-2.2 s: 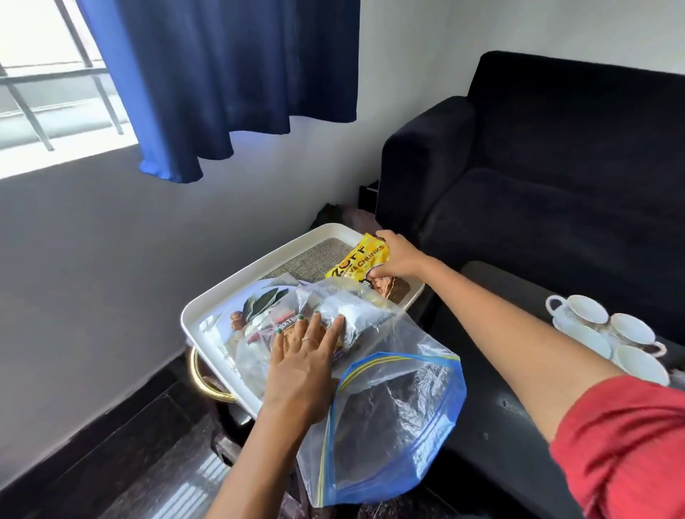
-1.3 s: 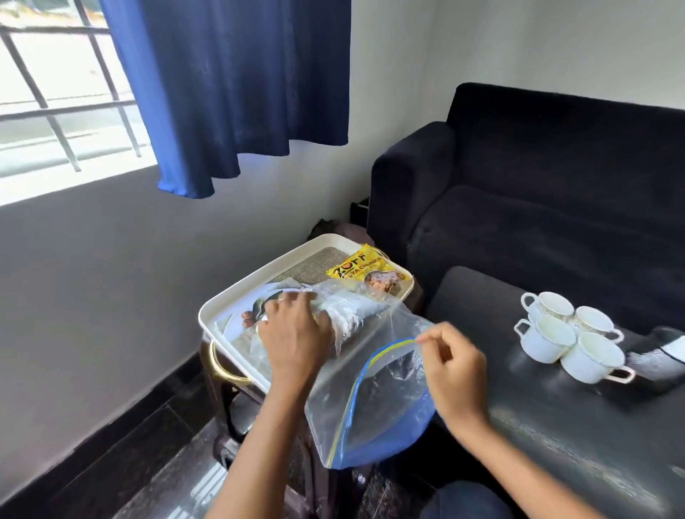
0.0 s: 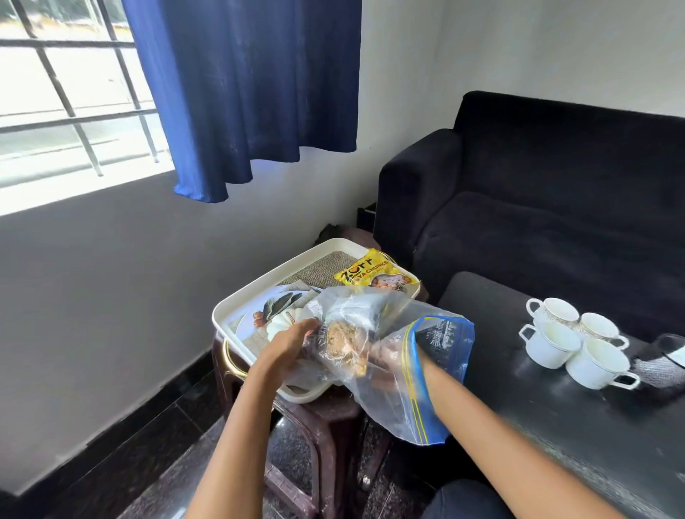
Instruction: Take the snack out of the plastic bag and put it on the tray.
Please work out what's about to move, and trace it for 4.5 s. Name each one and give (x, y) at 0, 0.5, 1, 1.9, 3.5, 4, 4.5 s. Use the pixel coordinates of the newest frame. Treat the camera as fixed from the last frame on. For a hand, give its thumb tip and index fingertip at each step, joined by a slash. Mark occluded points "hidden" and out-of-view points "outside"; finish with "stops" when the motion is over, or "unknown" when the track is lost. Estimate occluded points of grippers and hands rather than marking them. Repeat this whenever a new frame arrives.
clear zip bag with blue seal: (380, 348) (378, 353) (332, 339) (279, 336) (293, 353) (303, 361) (292, 334)
maroon Haldiram's mixture packet: (341, 336) (354, 347) (416, 355) (375, 303) (332, 301) stops
green Let's Try snack packet: (359, 308) (356, 305) (299, 330) (254, 321) (258, 331) (274, 330) (299, 317)

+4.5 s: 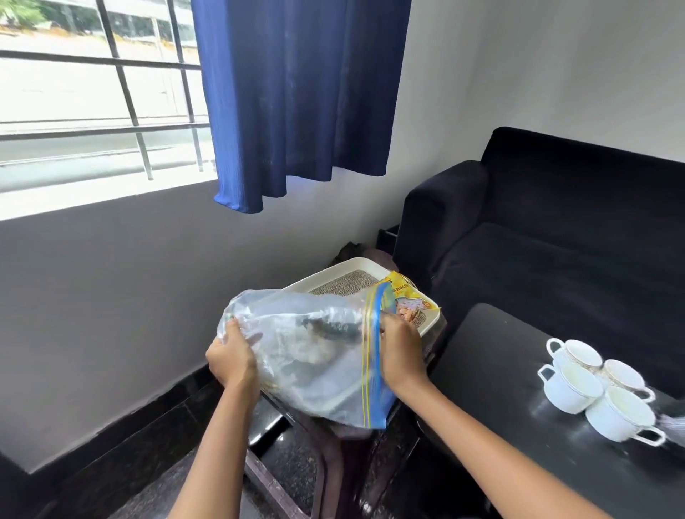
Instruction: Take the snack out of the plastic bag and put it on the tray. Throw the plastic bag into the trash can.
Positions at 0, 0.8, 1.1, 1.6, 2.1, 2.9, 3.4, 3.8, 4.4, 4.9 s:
clear zip bag with blue seal: (312, 348) (274, 294) (285, 279) (297, 287) (330, 288) (414, 314) (426, 316) (425, 319) (557, 391) outside
green Let's Try snack packet: (334, 332) (411, 323) (363, 342) (325, 356) stops
left hand: (228, 316)/(243, 326) (193, 326)/(217, 330) (199, 316)/(227, 319) (211, 317)/(232, 325) (264, 290)/(273, 299) (381, 285)/(374, 286) (420, 320)/(413, 294) (415, 334)/(421, 313) (521, 380)/(503, 349) (672, 470)/(684, 463)
right hand: (378, 328)/(367, 343) (439, 332)/(436, 329) (393, 342)/(387, 338) (365, 341)/(361, 340) (333, 337)/(393, 272) (438, 316)/(425, 307) (439, 323)/(458, 316) (442, 295)/(422, 294) (544, 361)/(549, 354) outside

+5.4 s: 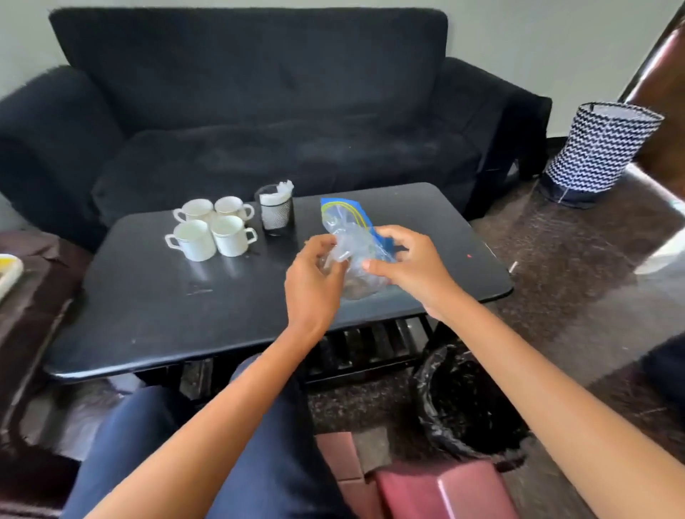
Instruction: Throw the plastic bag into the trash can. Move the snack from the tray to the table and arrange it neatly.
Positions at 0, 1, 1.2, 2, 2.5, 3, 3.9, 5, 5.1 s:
clear zip bag with blue seal: (353, 246) (483, 383) (471, 390) (465, 404) (460, 410) (452, 423) hidden hidden hidden
left hand: (344, 255)/(341, 241) (469, 428)/(464, 384) (460, 424)/(460, 396) (454, 426)/(456, 404) (456, 385)/(463, 355) (384, 318)/(388, 266) outside outside outside
right hand: (362, 266)/(362, 238) (487, 404)/(494, 390) (471, 404)/(481, 394) (450, 426)/(453, 422) (462, 391)/(466, 372) (400, 300)/(406, 261) outside outside outside

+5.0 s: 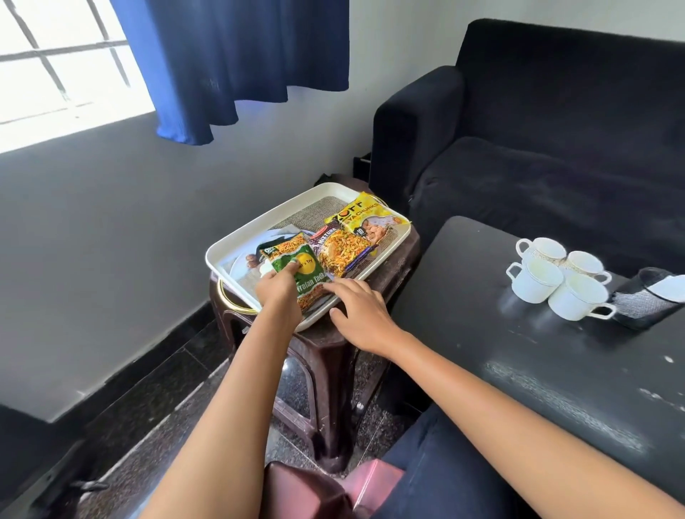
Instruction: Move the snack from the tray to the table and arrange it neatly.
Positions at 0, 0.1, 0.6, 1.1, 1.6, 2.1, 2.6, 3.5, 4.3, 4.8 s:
green Let's Try snack packet: (299, 269) (295, 255) (377, 244) (408, 272) (437, 273) (491, 317) (514, 334) (525, 322) (517, 331) (517, 331)
left hand: (299, 262)/(293, 271) (295, 250)/(288, 259) (371, 240)/(371, 234) (405, 232)/(408, 234) (434, 247)/(434, 259) (484, 332)/(463, 317) (505, 352)/(490, 319) (502, 363)/(516, 317) (430, 278)/(413, 231) (336, 252)/(324, 260)
right hand: (332, 305)/(324, 278) (334, 299)/(324, 276) (378, 220)/(390, 211) (414, 236)/(421, 234) (436, 292)/(442, 283) (487, 333)/(488, 330) (507, 364)/(518, 342) (501, 359)/(522, 325) (443, 299)/(453, 263) (369, 277)/(373, 249)

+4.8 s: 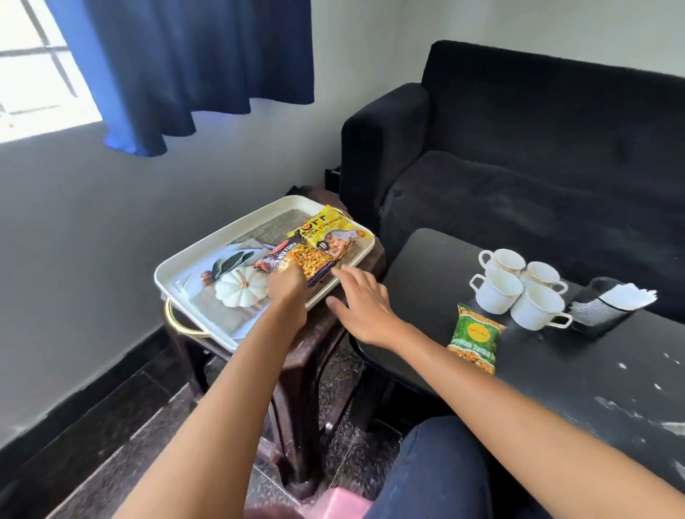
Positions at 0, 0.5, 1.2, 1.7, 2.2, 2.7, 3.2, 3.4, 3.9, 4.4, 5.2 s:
maroon Haldiram's mixture packet: (299, 260) (299, 264) (327, 252) (390, 269) (458, 319) (452, 327) (447, 295) (444, 284) (435, 288) (442, 293) (476, 341)
left hand: (295, 268)/(284, 276) (293, 272)/(287, 278) (318, 243)/(318, 251) (394, 250)/(392, 253) (461, 267)/(469, 270) (445, 272)/(462, 271) (469, 296)/(462, 291) (467, 285)/(456, 278) (454, 282)/(440, 279) (464, 293)/(457, 289) (493, 310)/(492, 320)
right hand: (328, 293)/(333, 264) (313, 272)/(329, 252) (349, 252)/(345, 248) (432, 284)/(431, 278) (467, 326)/(472, 305) (460, 344)/(468, 320) (476, 339)/(474, 311) (449, 353)/(445, 336) (421, 354)/(428, 351) (479, 333)/(481, 323) (489, 351)/(494, 340)

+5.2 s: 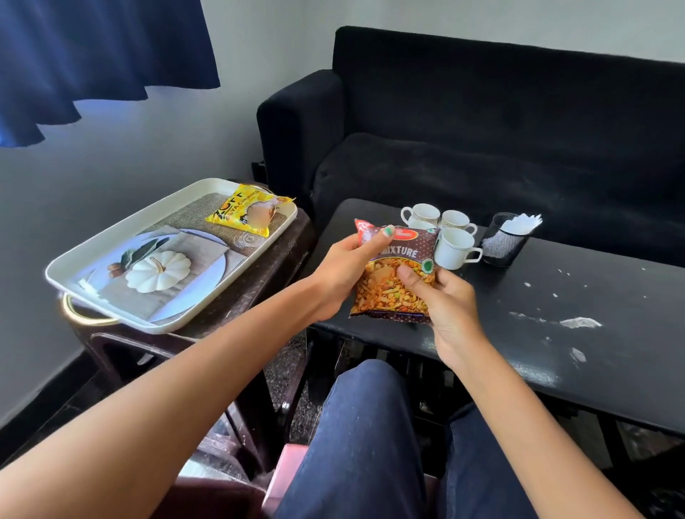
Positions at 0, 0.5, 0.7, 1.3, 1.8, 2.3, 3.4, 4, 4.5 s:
yellow soya chunks packet: (248, 209) (248, 209) (248, 209) (248, 209) (248, 209) (248, 209) (251, 209) (258, 198) (313, 178)
maroon Haldiram's mixture packet: (394, 273) (455, 325) (451, 326) (445, 294) (441, 292) (456, 293) stops
green Let's Try snack packet: (401, 281) (410, 285) (411, 283) (403, 278) (395, 275) (386, 278) stops
left hand: (394, 230)/(398, 244) (412, 302)/(404, 284) (415, 297)/(407, 275) (419, 294)/(418, 264) (413, 290)/(413, 260) (387, 274)/(384, 241) (264, 244)/(242, 230) (234, 189)/(257, 201) (307, 176)/(310, 184)
right hand: (397, 268)/(402, 261) (472, 319)/(470, 327) (479, 319)/(493, 302) (428, 304)/(442, 277) (426, 301)/(439, 274) (405, 278)/(417, 252) (269, 222)/(275, 229) (271, 192)/(268, 201) (340, 207)/(338, 216)

